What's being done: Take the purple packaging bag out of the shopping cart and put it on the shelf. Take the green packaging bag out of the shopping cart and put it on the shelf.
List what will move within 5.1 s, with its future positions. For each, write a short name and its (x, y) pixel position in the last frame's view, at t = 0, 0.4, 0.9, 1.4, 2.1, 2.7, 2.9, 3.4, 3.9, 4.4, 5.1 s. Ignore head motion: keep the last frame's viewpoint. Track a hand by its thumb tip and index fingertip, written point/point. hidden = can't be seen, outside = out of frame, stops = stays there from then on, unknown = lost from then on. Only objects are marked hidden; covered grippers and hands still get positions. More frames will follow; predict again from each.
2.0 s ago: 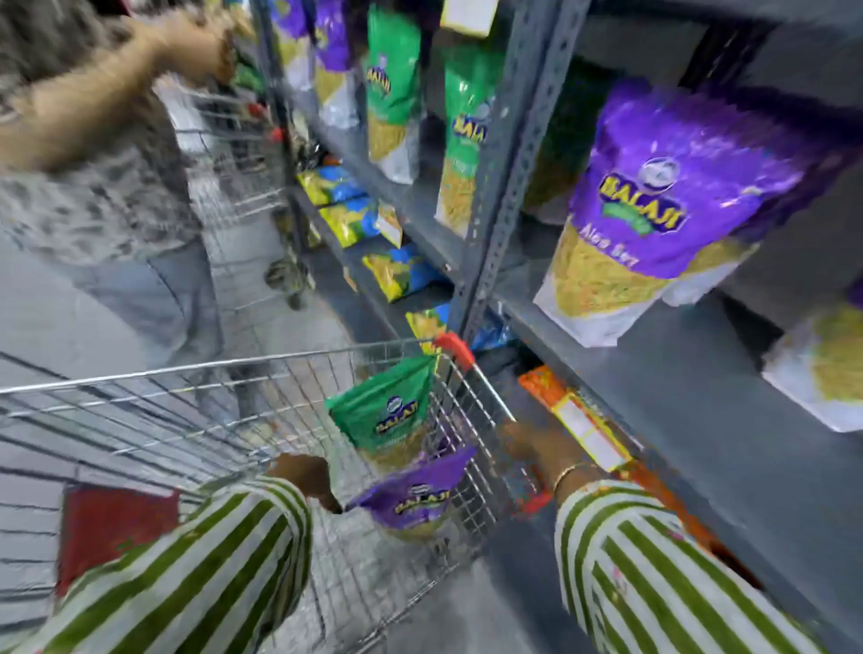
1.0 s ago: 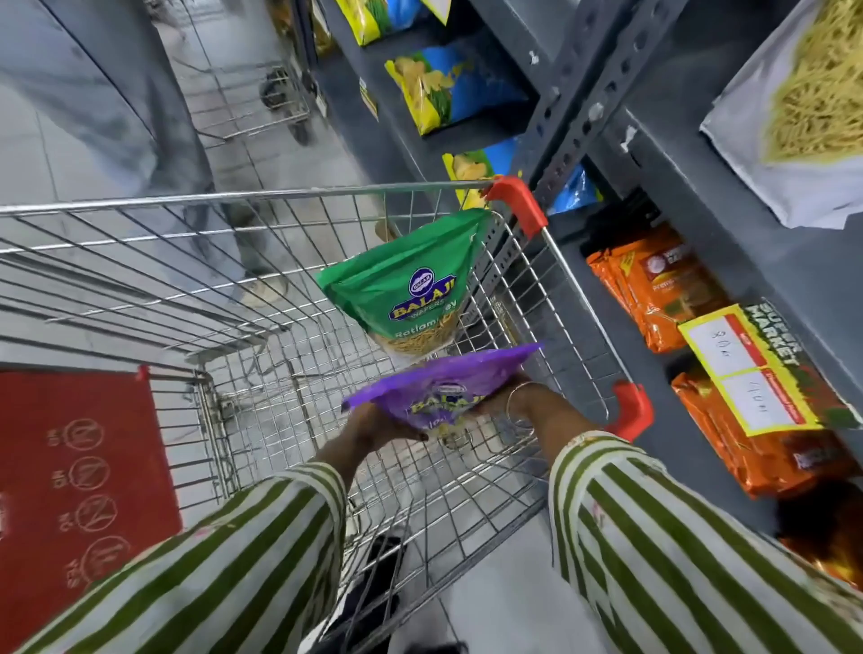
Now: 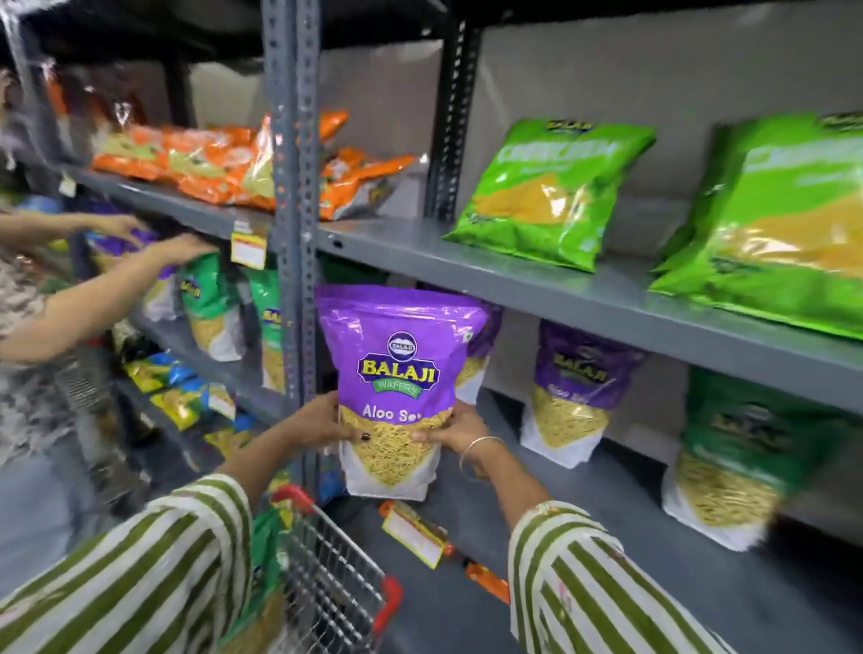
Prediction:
purple Balaji Aloo Sev bag: (395, 388) (527, 415) (549, 418) (558, 424) stops
green Balaji Ratlami Sev bag: (259, 587) hidden hidden hidden (225, 588) (221, 567) (230, 521) (441, 420) (728, 511) (770, 518) (776, 517)
left hand: (370, 453)/(367, 419) (504, 468)/(498, 433) (513, 460)/(507, 425) (380, 485)/(381, 490) outside (218, 633)/(212, 605) (232, 579)/(228, 550) (419, 489)/(417, 442) (654, 541)/(650, 518) (698, 547)/(695, 519) (705, 570)/(689, 536)
right hand: (419, 450)/(423, 419) (530, 464)/(547, 446) (536, 465)/(559, 450) (456, 479)/(477, 493) (268, 620)/(284, 592) (256, 616)/(272, 575) (268, 571)/(286, 522) (454, 477)/(458, 431) (721, 579)/(720, 529) (762, 587)/(768, 553) (766, 601)/(769, 568)

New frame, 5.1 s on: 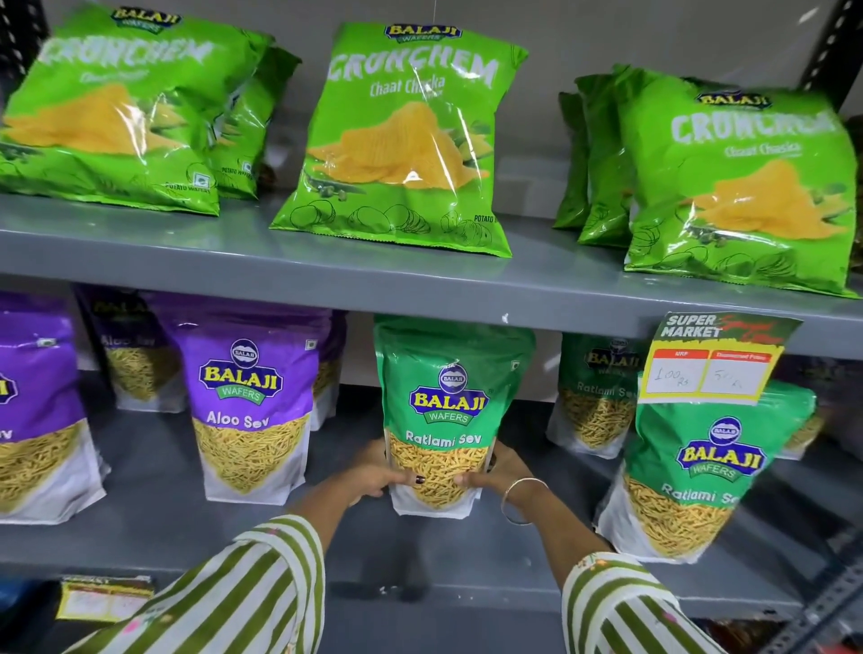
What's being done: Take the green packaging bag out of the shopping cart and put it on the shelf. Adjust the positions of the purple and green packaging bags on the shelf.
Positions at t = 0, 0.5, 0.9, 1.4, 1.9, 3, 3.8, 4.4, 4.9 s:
purple Balaji Aloo Sev bag: (247, 402) (247, 402) (247, 402) (251, 402) (260, 417) (247, 420) stops
green Balaji Ratlami Sev bag: (445, 415) (458, 438) (460, 440) (460, 440) (460, 440) (460, 440) (456, 438) (433, 432) (433, 432)
green Balaji Ratlami Sev bag: (701, 472) (701, 472) (701, 472) (701, 472) (701, 472) (701, 472) (701, 472) (673, 464) (665, 460)
left hand: (418, 479)/(409, 452) (428, 508)/(418, 480) (398, 521)/(385, 495) (228, 463)/(209, 437) (213, 479)/(208, 435) (386, 531)/(369, 489) (416, 540)/(404, 503) (648, 527)/(607, 478) (665, 528)/(619, 480)
right hand: (448, 489)/(460, 454) (461, 516)/(472, 478) (483, 567)/(514, 571) (269, 460)/(304, 424) (247, 476)/(283, 439) (481, 562)/(509, 555) (472, 526)/(490, 481) (690, 554)/(700, 523) (675, 544)/(697, 523)

